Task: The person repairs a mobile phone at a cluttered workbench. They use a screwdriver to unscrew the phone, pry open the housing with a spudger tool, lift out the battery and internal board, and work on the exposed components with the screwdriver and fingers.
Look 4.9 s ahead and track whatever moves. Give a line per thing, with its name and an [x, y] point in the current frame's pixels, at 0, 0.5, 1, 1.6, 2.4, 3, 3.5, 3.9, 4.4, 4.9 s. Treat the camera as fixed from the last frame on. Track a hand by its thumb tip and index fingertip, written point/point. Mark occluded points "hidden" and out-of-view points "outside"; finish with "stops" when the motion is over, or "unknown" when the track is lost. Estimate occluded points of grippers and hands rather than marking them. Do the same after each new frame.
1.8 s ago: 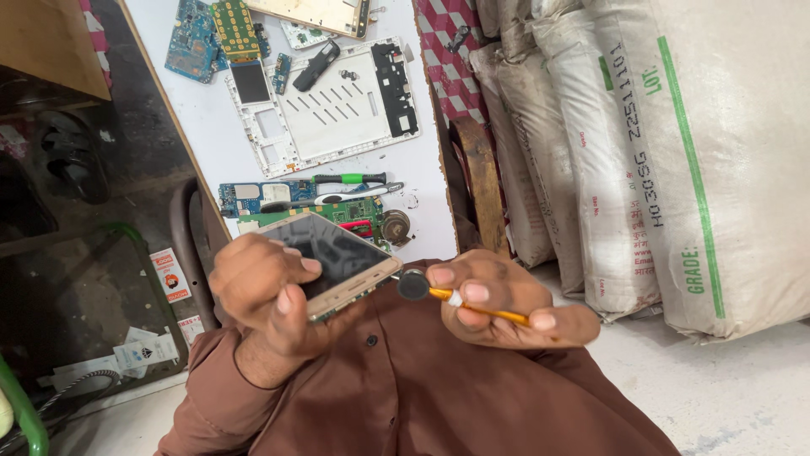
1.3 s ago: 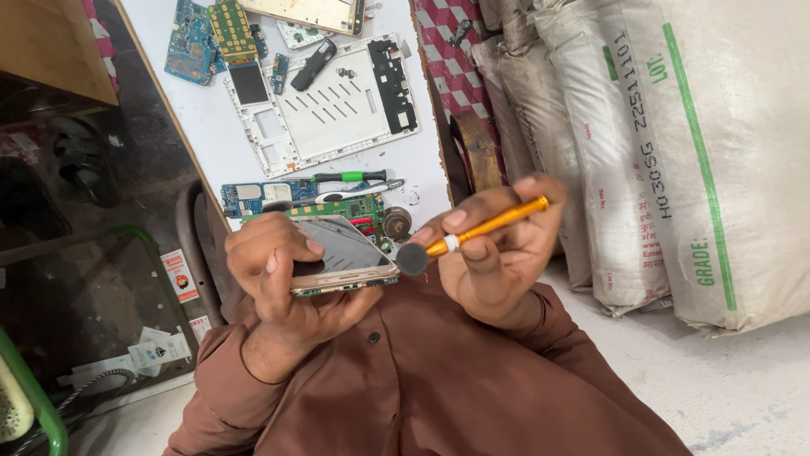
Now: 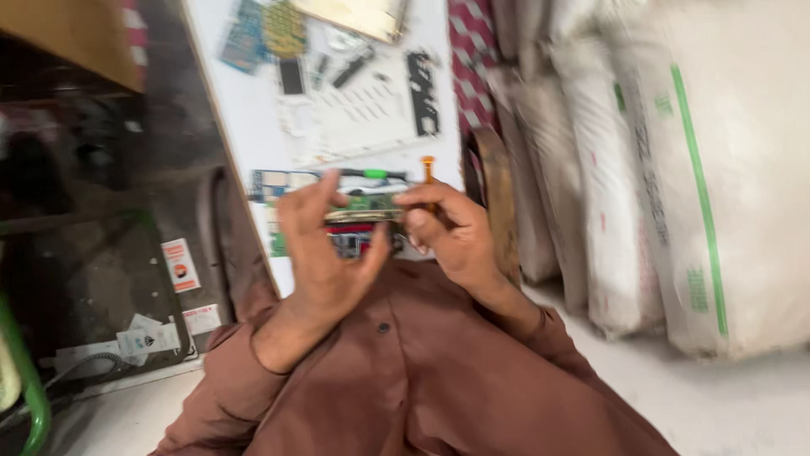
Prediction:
gold smartphone with exposed back: [359, 219] [365, 245] [368, 247] [366, 246] [360, 245] [358, 245] [357, 242] [347, 241] stops
orange screwdriver with round magnet attached: [429, 190] [441, 213] [436, 223] [440, 218] [439, 224] [438, 228] [426, 224] [426, 228] [429, 238] [434, 230]
left hand: [377, 224]/[333, 174] [385, 250]/[343, 227] [392, 252]/[356, 233] [390, 250]/[354, 226] [393, 259]/[344, 246] [387, 256]/[344, 250] [394, 255]/[343, 248] [387, 254]/[350, 258] stops
right hand: [419, 214]/[405, 199] [409, 249]/[405, 230] [412, 251]/[408, 234] [409, 244]/[406, 229] [395, 272]/[398, 244] [393, 273]/[395, 250] [409, 257]/[397, 242] [411, 253]/[401, 240] stops

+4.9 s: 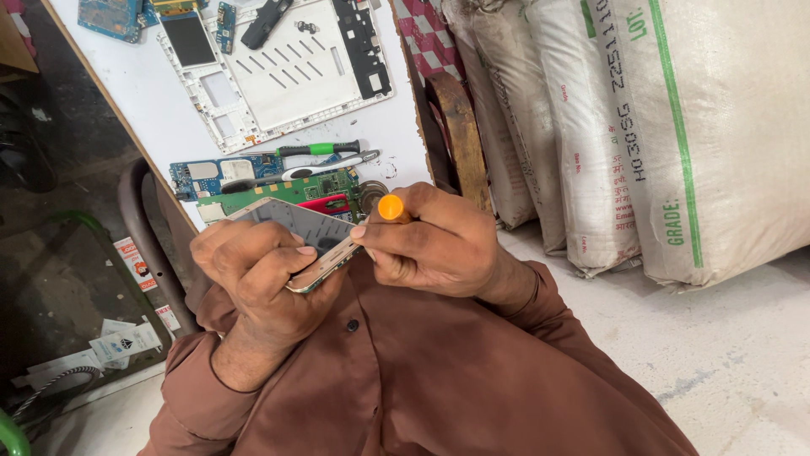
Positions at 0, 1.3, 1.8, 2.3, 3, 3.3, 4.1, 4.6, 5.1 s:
gold smartphone with exposed back: [299, 237] [321, 239] [321, 232] [317, 224] [312, 228] [309, 226] [300, 209] [300, 235] [302, 234]
orange screwdriver with round magnet attached: [396, 213] [394, 190] [395, 183] [384, 167] [370, 152] [381, 138] [431, 207] [416, 257] [418, 252]
left hand: [343, 240]/[299, 251] [349, 226]/[300, 220] [354, 228]/[303, 205] [344, 222]/[316, 201] [339, 206]/[315, 185] [331, 193]/[309, 175] [325, 182]/[292, 176] [333, 210]/[293, 211] [335, 211]/[295, 214]
right hand: [368, 237]/[359, 225] [369, 229]/[355, 209] [368, 223]/[358, 204] [362, 214]/[353, 199] [357, 193]/[345, 188] [371, 166]/[350, 130] [408, 210]/[492, 179] [390, 258]/[441, 268] [440, 266]/[403, 244]

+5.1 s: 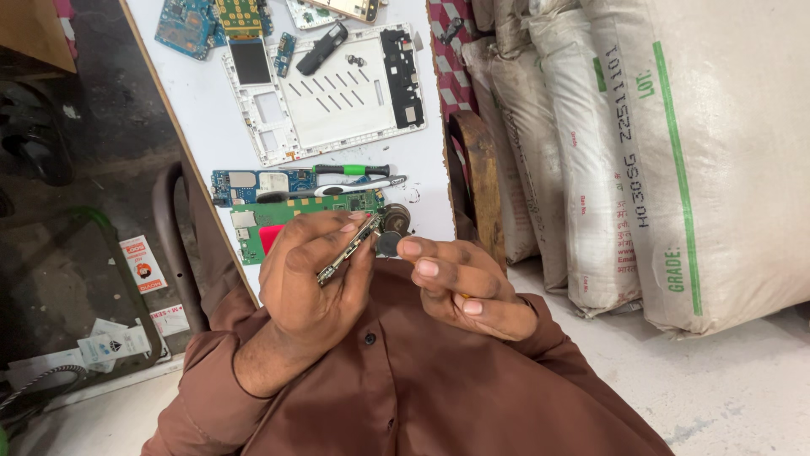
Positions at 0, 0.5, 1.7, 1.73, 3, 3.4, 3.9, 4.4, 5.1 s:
gold smartphone with exposed back: [344, 251] [346, 244] [341, 257] [341, 257] [352, 271] [350, 273] [347, 269] [339, 262] [339, 264]
orange screwdriver with round magnet attached: [443, 279] [442, 271] [436, 289] [436, 289] [443, 291] [440, 298] [443, 299] [441, 306] [426, 315]
left hand: [375, 232]/[343, 231] [373, 226]/[343, 226] [364, 229]/[336, 237] [364, 228]/[336, 237] [379, 249]/[344, 255] [376, 252]/[345, 257] [377, 252]/[343, 253] [376, 253]/[342, 240] [371, 265]/[340, 261]
right hand: [461, 294]/[431, 269] [435, 287]/[459, 290] [410, 287]/[449, 316] [409, 287]/[450, 316] [422, 300]/[479, 318] [419, 307]/[469, 331] [418, 308]/[464, 329] [413, 294]/[455, 336] [407, 325]/[422, 349]

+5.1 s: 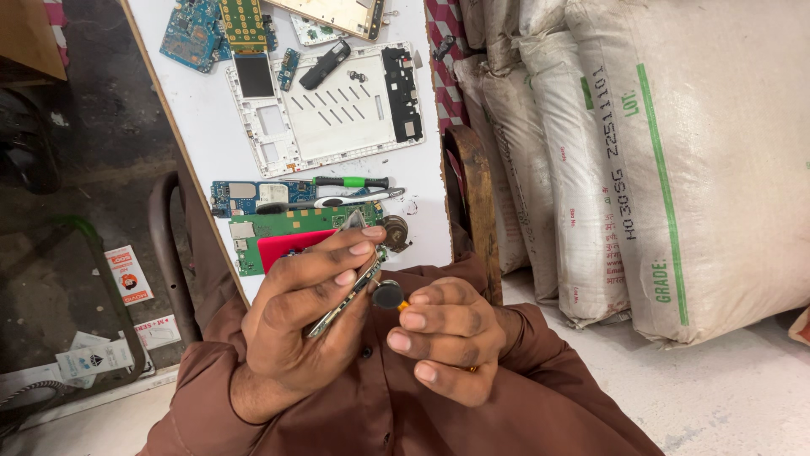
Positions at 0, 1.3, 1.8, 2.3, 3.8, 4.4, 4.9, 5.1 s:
gold smartphone with exposed back: [346, 279] [315, 264] [314, 264] [321, 267] [328, 257] [340, 280] [341, 266] [341, 266]
orange screwdriver with round magnet attached: [430, 329] [416, 301] [412, 295] [409, 289] [420, 298] stops
left hand: [376, 279]/[348, 276] [356, 273]/[330, 280] [353, 273]/[329, 281] [354, 266]/[332, 272] [361, 277]/[346, 284] [362, 267]/[349, 257] [361, 265]/[352, 267] [361, 264]/[355, 263]
right hand: [410, 340]/[426, 364] [396, 293]/[410, 276] [396, 302]/[399, 272] [394, 279]/[400, 254] [398, 306]/[409, 282] [398, 292]/[414, 265] [399, 295]/[408, 283] [400, 293]/[406, 287]

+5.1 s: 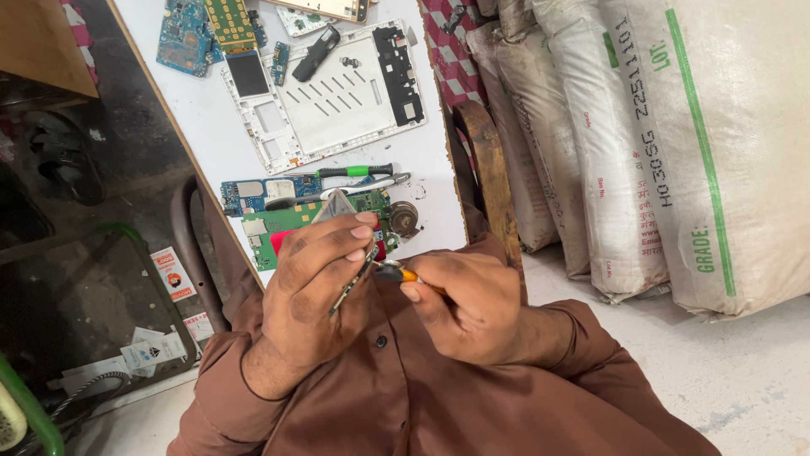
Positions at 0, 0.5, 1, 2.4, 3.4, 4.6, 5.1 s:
orange screwdriver with round magnet attached: [428, 284] [432, 277] [430, 277] [420, 276] [415, 252] [407, 264] [414, 272]
left hand: [368, 252]/[356, 253] [368, 245]/[358, 241] [369, 247]/[358, 245] [361, 250]/[352, 251] [352, 233]/[341, 225] [347, 245]/[336, 234] [356, 255]/[343, 245]
right hand: [408, 279]/[414, 273] [402, 265]/[416, 243] [400, 268]/[411, 249] [394, 269]/[403, 260] [394, 247]/[410, 219] [389, 277]/[392, 254] [395, 265]/[403, 240]

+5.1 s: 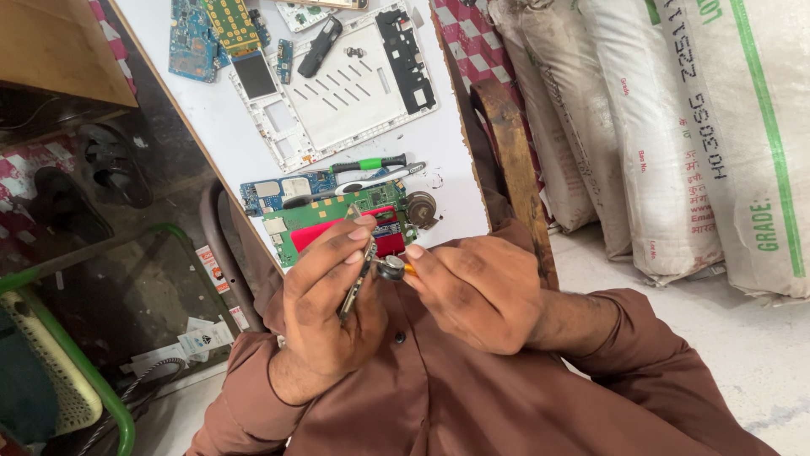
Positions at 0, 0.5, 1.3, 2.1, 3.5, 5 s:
gold smartphone with exposed back: [356, 266] [354, 263] [356, 264] [358, 264] [364, 261] [352, 215]
orange screwdriver with round magnet attached: [428, 276] [433, 282] [437, 284] [437, 281] [441, 266] [420, 214]
left hand: [371, 259]/[354, 253] [372, 266]/[355, 265] [373, 267]/[354, 268] [376, 265]/[360, 267] [383, 252]/[367, 251] [367, 199]/[348, 193]
right hand: [410, 269]/[414, 246] [419, 285]/[419, 274] [414, 280]/[420, 256] [417, 278]/[424, 252] [428, 255]/[429, 239] [408, 210]/[413, 190]

